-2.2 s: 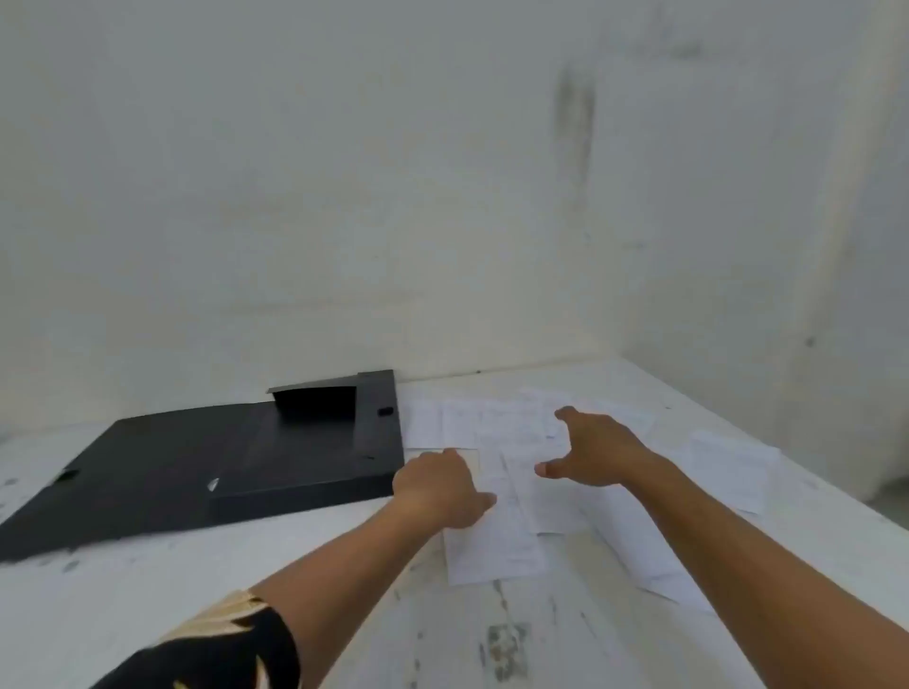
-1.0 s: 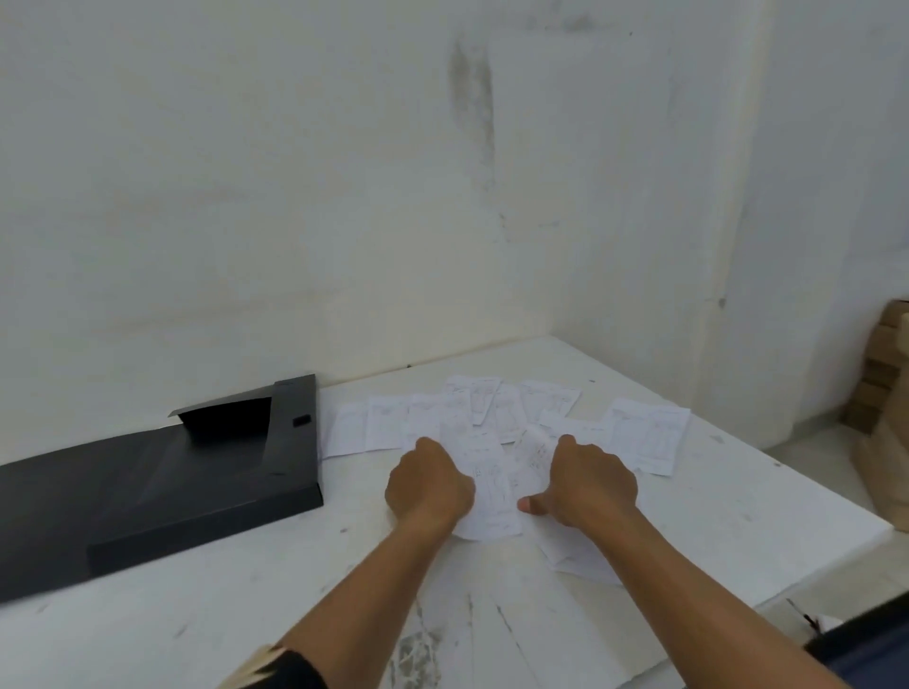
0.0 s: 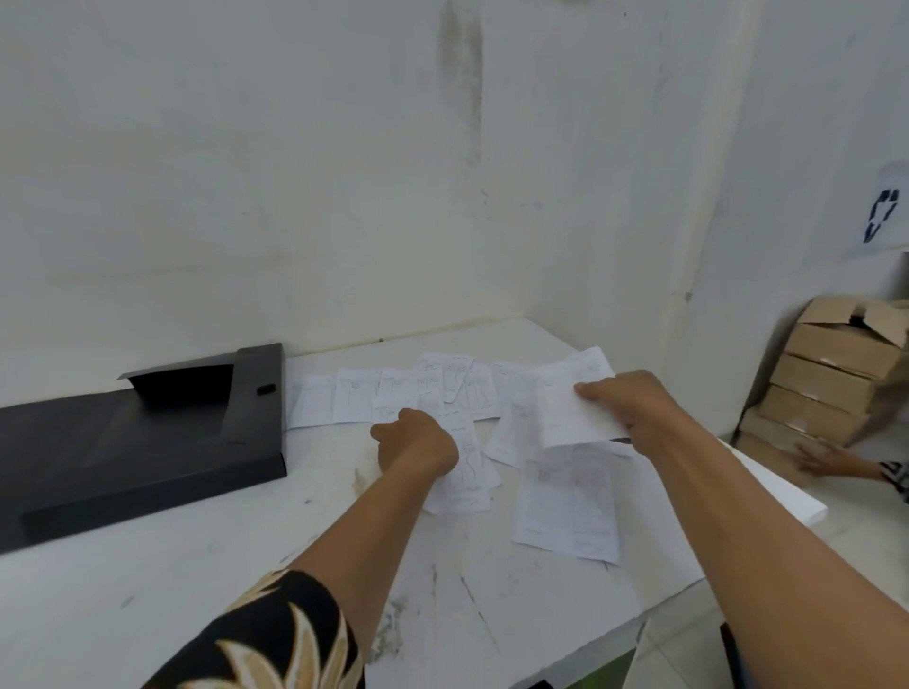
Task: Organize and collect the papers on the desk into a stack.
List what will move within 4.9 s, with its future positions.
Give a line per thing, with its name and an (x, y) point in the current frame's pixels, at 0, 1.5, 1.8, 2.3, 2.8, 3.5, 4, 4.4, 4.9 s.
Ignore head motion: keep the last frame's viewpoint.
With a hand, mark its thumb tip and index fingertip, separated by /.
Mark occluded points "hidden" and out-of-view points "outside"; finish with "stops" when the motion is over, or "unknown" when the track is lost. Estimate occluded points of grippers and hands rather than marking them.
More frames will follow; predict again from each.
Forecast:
stack of white paper receipts: (575, 401) (632, 420) (622, 435) (611, 418) (475, 368) (429, 424) (500, 387) (498, 403) (528, 390)
small bunch of white paper receipts: (457, 466) (526, 425) (539, 443) (483, 396) (359, 382) (335, 385) (423, 387) (426, 402) (406, 351)
left hand: (439, 461)/(404, 431) (520, 416)/(501, 409) (518, 431)/(506, 417) (455, 384)/(445, 372) (336, 380)/(332, 374) (318, 382)/(304, 370) (412, 375)/(400, 372) (412, 399)/(396, 390) (385, 342)/(381, 341)
right hand: (573, 392)/(590, 395) (643, 400)/(659, 414) (640, 419)/(660, 418) (625, 397)/(645, 395) (481, 350)/(488, 352) (435, 394)/(458, 378) (513, 361)/(529, 359) (513, 378)/(525, 371) (557, 374)/(569, 369)

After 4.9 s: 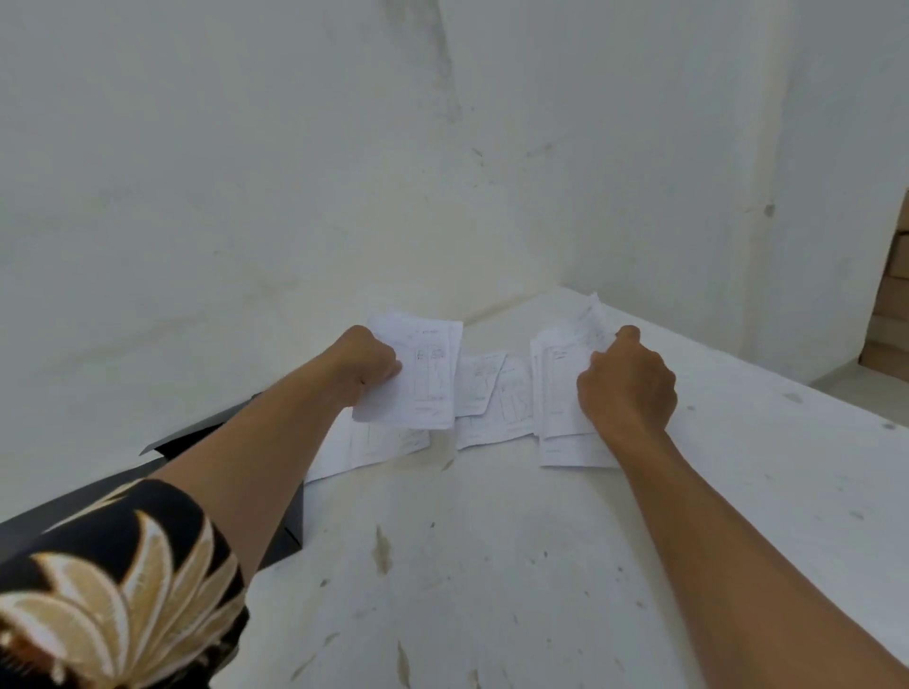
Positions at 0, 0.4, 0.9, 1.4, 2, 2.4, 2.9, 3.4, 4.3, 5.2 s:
stack of white paper receipts: (572, 389) (576, 385) (572, 389) (530, 398) (513, 410) (539, 413) (579, 357) (540, 410) (529, 417) (521, 418)
small bunch of white paper receipts: (413, 371) (471, 381) (480, 387) (386, 348) (320, 404) (276, 416) (297, 413) (286, 399) (410, 438) (294, 409)
left hand: (389, 364)/(385, 364) (456, 379)/(442, 379) (463, 385)/(454, 381) (355, 343)/(343, 330) (287, 400)/(279, 390) (241, 412)/(249, 407) (258, 415)/(265, 403) (251, 398)/(254, 391) (391, 439)/(381, 438) (263, 414)/(268, 406)
right hand: (607, 360)/(622, 350) (613, 349)/(629, 350) (609, 348)/(625, 345) (540, 359)/(551, 374) (529, 371)/(574, 340) (560, 380)/(576, 385) (592, 335)/(626, 310) (538, 380)/(568, 371) (543, 392)/(556, 380) (521, 399)/(547, 392)

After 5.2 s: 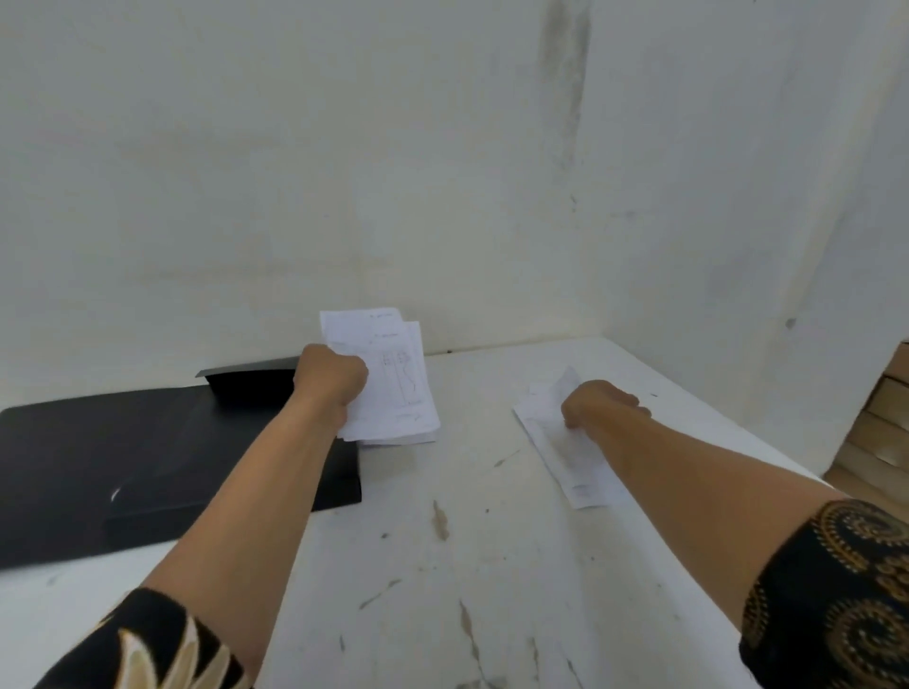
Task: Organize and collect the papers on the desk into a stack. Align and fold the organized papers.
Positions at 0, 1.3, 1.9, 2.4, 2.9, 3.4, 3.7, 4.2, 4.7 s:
stack of white paper receipts: (565, 440) (416, 435) (455, 385) (414, 389) (364, 420) (276, 461) (232, 592) (239, 606) (243, 594)
small bunch of white paper receipts: (381, 375) (274, 367) (307, 362) (299, 396) hidden hidden hidden hidden hidden
left hand: (353, 371)/(359, 366) (242, 366)/(245, 354) (266, 352)/(271, 332) (349, 378)/(338, 385) (334, 371)/(317, 358) (236, 438)/(202, 410) (210, 508)/(124, 449) (206, 538)/(170, 487) (229, 541)/(195, 510)
right hand: (572, 424)/(593, 424) (409, 409)/(430, 404) (467, 346)/(473, 336) (456, 327)/(444, 329) (398, 359)/(418, 357) (294, 448)/(290, 422) (234, 499)/(263, 474) (264, 508)/(280, 503) (310, 450)/(307, 470)

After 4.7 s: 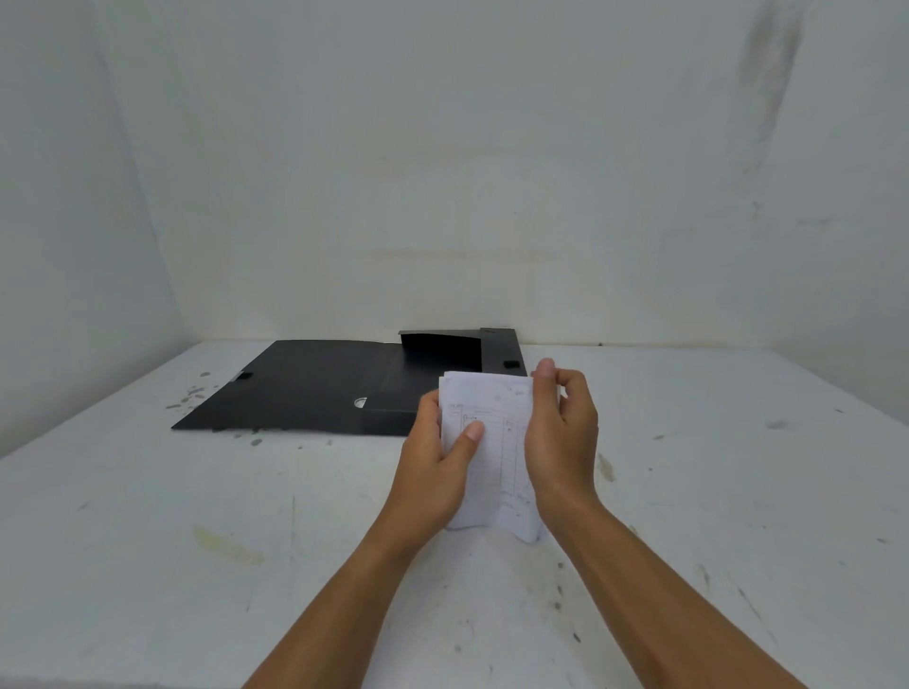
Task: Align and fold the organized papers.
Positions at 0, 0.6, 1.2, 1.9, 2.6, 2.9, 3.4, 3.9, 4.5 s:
stack of white paper receipts: (490, 452) (491, 431) (486, 435) (490, 449) (493, 444) (490, 443) (493, 439) (506, 429) (501, 442)
left hand: (482, 415)/(466, 388) (460, 393)/(462, 392) (456, 396)/(454, 391) (473, 401)/(458, 383) (471, 404)/(470, 394) (468, 417)/(461, 402) (478, 395)/(462, 346) (471, 388)/(467, 383) (456, 420)/(459, 410)
right hand: (548, 359)/(532, 381) (526, 401)/(518, 396) (510, 425)/(509, 398) (508, 417)/(518, 390) (517, 408)/(518, 389) (511, 424)/(516, 405) (518, 417)/(524, 415) (534, 421)/(558, 390) (532, 440)/(538, 408)

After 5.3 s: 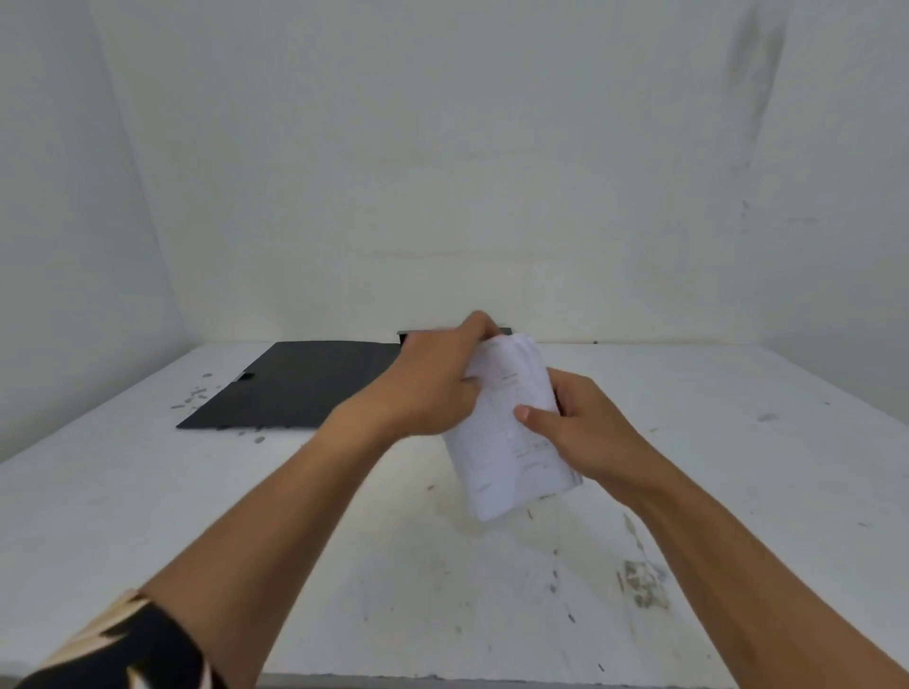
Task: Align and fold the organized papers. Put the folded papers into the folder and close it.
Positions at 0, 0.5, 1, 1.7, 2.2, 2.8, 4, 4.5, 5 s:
stack of white paper receipts: (506, 426) (510, 441) (465, 368) (417, 342) (454, 362) (469, 365) stops
black box folder: (355, 376) (355, 376) (355, 376) (355, 376) (355, 376) (355, 376) (384, 381) (406, 360) (444, 353)
left hand: (478, 371)/(493, 331) (485, 415)/(478, 407) (436, 348)/(434, 342) (395, 360)/(403, 353) (430, 370)/(424, 361) (463, 375)/(460, 374) (216, 358)/(197, 365) (385, 304)/(373, 270) (451, 357)/(449, 330)
right hand: (516, 403)/(503, 380) (537, 412)/(521, 399) (499, 362)/(484, 342) (479, 374)/(489, 360) (489, 374)/(495, 355) (489, 375)/(495, 356) (460, 379)/(517, 367) (495, 382)/(534, 368) (541, 379)/(543, 371)

